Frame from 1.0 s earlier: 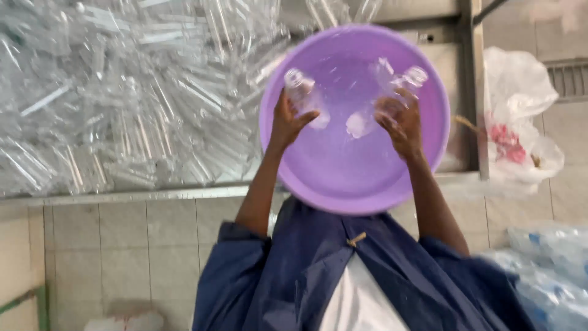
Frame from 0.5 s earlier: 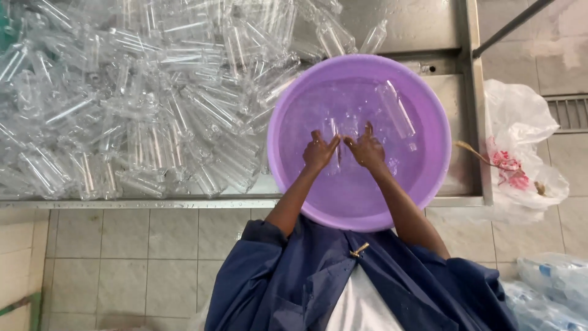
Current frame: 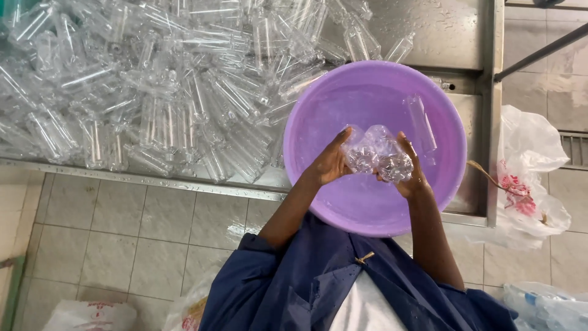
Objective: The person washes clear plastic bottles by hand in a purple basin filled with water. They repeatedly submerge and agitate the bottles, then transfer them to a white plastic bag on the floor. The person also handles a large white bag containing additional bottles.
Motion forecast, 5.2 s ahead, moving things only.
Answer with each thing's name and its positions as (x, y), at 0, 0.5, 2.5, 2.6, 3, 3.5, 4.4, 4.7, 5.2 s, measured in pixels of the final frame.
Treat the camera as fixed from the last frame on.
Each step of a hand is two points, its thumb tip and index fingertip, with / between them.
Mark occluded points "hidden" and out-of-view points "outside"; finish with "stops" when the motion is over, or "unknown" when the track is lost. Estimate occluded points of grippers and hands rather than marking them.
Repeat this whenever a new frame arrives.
clear plastic bottle: (422, 127) (422, 127) (422, 127) (422, 127) (377, 122) (379, 136) (410, 142) (377, 151) (338, 144)
right hand: (405, 135)/(380, 145) (409, 138)/(387, 144) (406, 152)/(431, 148) (406, 143)/(437, 129) (382, 136)/(391, 118) (383, 141)/(378, 125) (424, 128)/(441, 114) (402, 141)/(382, 139) (378, 151)/(347, 136)

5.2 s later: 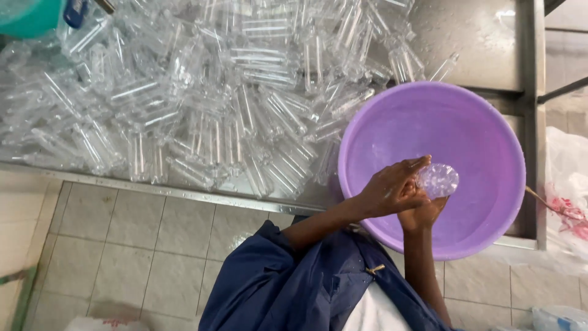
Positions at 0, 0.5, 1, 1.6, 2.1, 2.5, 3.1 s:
clear plastic bottle: (435, 180) (299, 114) hidden hidden hidden hidden hidden
left hand: (427, 205)/(430, 159) (301, 133)/(285, 101) (136, 59)/(131, 77) (209, 67)/(197, 57) (417, 237)/(427, 221) (569, 293)/(571, 281) outside/(572, 177)
right hand: (454, 183)/(419, 166) (392, 155)/(373, 146) (407, 171)/(397, 170) (383, 179)/(392, 166) (450, 204)/(451, 192) outside/(583, 286) outside

